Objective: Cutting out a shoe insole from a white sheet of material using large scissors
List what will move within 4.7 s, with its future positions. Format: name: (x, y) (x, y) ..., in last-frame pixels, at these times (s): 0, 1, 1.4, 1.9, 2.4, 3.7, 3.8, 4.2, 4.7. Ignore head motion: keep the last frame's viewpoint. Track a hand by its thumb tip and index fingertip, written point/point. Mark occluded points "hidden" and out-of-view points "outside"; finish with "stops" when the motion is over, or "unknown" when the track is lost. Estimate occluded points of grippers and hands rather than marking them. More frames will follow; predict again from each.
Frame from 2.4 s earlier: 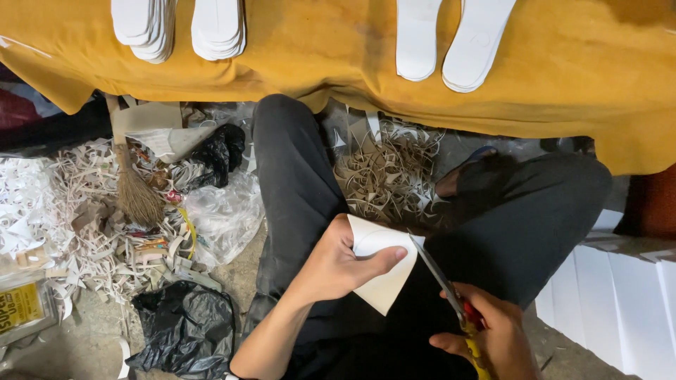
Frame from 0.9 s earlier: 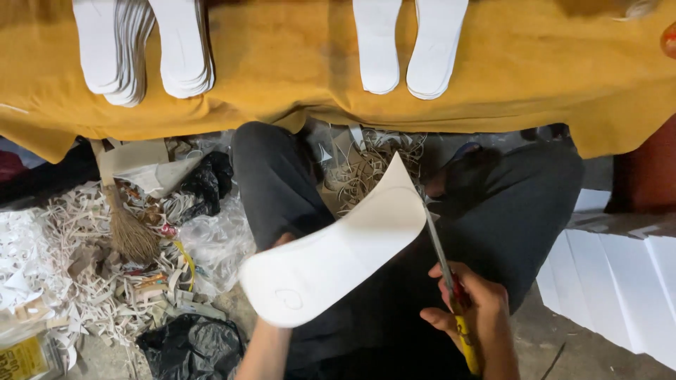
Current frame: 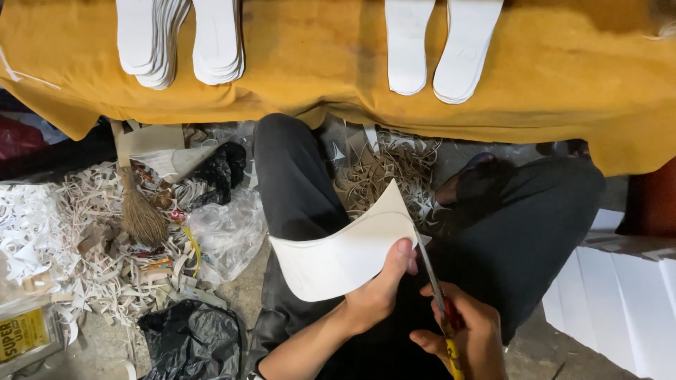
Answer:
white insole sheet: (343, 256) (343, 257) (340, 253) (340, 252) (340, 246) (334, 220) (331, 218) (334, 210) (345, 204)
large scissors with yellow and red handles: (443, 311) (441, 313) (441, 312) (448, 311) (453, 311) (457, 312) (459, 311) (465, 313) (468, 313)
left hand: (404, 243)/(415, 254) (401, 244)/(413, 262) (398, 239)/(409, 245) (405, 245)/(411, 247) (410, 250)/(410, 255) (395, 248)/(393, 233) (393, 248)/(391, 231) (397, 255)/(396, 235) (397, 259)/(400, 246)
right hand: (405, 336)/(425, 297) (408, 331)/(422, 299) (409, 333)/(423, 297) (414, 329)/(430, 298) (418, 332)/(435, 297) (425, 335)/(442, 300) (424, 340)/(442, 297) (432, 338)/(452, 297) (436, 342)/(454, 297)

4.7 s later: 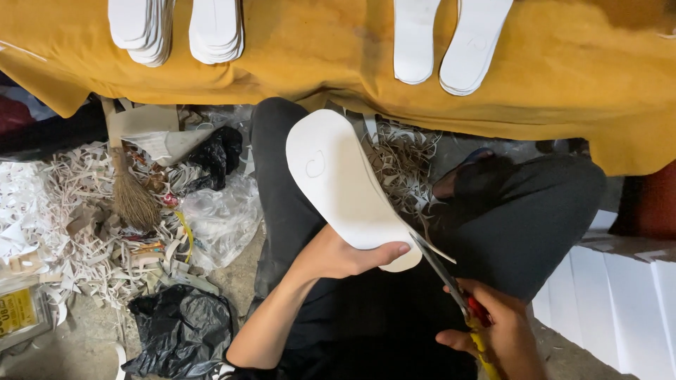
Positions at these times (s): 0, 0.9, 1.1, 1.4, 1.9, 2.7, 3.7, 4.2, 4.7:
white insole sheet: (346, 193) (372, 189) (368, 179) (356, 174) (355, 169) (366, 179) (364, 186) (373, 198) (368, 191)
large scissors with yellow and red handles: (465, 307) (464, 308) (464, 309) (457, 308) (456, 308) (452, 309) (443, 312) (446, 315) (440, 317)
left hand: (398, 251)/(401, 238) (405, 250)/(404, 219) (387, 218)/(392, 217) (387, 223)/(384, 236) (384, 226)/(381, 241) (390, 231)/(393, 236) (390, 242)/(393, 247) (396, 248)/(393, 264) (387, 223)/(388, 233)
right hand: (432, 335)/(451, 291) (433, 326)/(451, 298) (434, 324)/(451, 296) (423, 334)/(440, 292) (424, 330)/(444, 295) (419, 328)/(439, 296) (407, 337)/(427, 288) (414, 331)/(429, 304) (406, 338)/(423, 300)

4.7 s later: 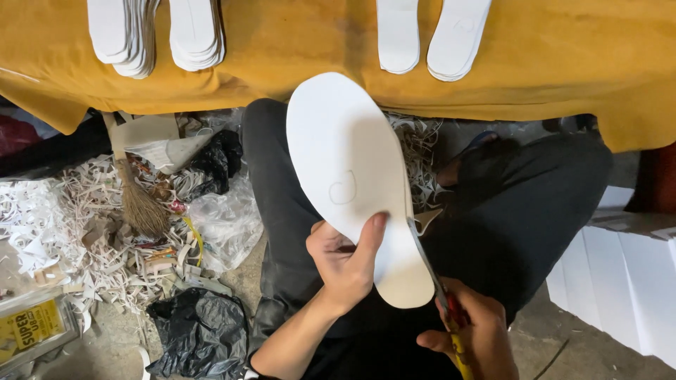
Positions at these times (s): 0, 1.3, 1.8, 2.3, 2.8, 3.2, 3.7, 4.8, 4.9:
white insole sheet: (360, 187) (356, 199) (356, 202) (361, 205) (372, 210) (373, 205) (350, 201) (357, 207) (357, 208)
large scissors with yellow and red handles: (448, 310) (440, 328) (439, 329) (440, 332) (444, 339) (440, 333) (434, 317) (432, 329) (432, 331)
left hand: (381, 219)/(382, 229) (383, 232)/(378, 246) (382, 233)/(378, 251) (386, 235)/(380, 254) (395, 243)/(391, 258) (384, 236)/(381, 244) (372, 221)/(370, 221) (381, 231)/(379, 231) (382, 232)/(380, 234)
right hand: (413, 333)/(431, 293) (403, 337)/(411, 286) (406, 335)/(409, 289) (408, 332)/(410, 290) (415, 332)/(405, 283) (402, 330)/(409, 279) (404, 319)/(409, 292) (401, 331)/(405, 284) (399, 329)/(404, 286)

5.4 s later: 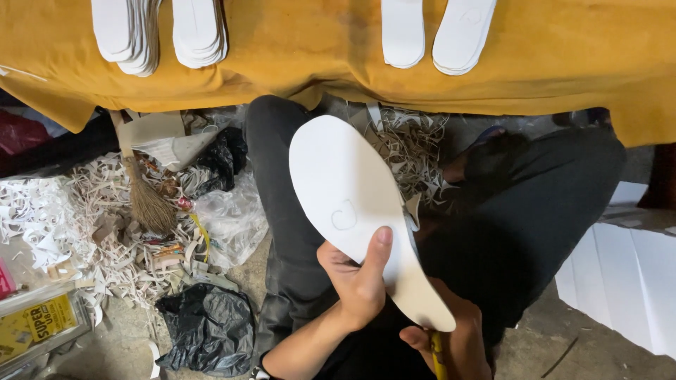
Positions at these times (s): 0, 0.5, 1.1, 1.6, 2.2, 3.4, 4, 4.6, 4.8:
white insole sheet: (363, 212) (373, 212) (370, 208) (364, 209) (367, 226) (381, 236) (385, 237) (392, 251) (389, 250)
large scissors with yellow and red handles: (435, 337) (437, 307) (426, 303) (426, 303) (424, 288) (439, 303) (441, 299) stops
left hand: (383, 237)/(381, 240) (389, 221)/(386, 216) (381, 216)/(384, 212) (376, 219)/(379, 221) (380, 230)/(379, 227) (394, 240)/(394, 229) (396, 237)/(397, 228) (395, 227)/(393, 217) (390, 225)/(389, 220)
right hand: (399, 333)/(408, 288) (401, 331)/(412, 282) (398, 361)/(408, 291) (391, 330)/(404, 287) (416, 301)/(408, 287) (425, 300)/(426, 280) (423, 299)/(421, 281) (433, 305)/(425, 278) (425, 293)/(422, 278)

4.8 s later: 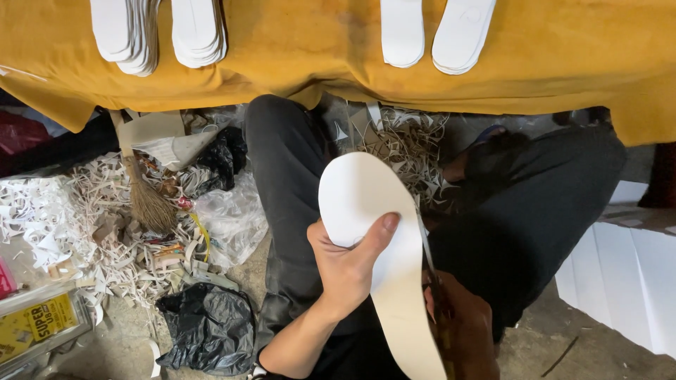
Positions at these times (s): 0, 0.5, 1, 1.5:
large scissors with yellow and red handles: (437, 294) (440, 294) (445, 294) (452, 294)
right hand: (424, 290)/(421, 276) (425, 300)/(425, 276) (433, 298)/(426, 281) (439, 299)/(434, 284)

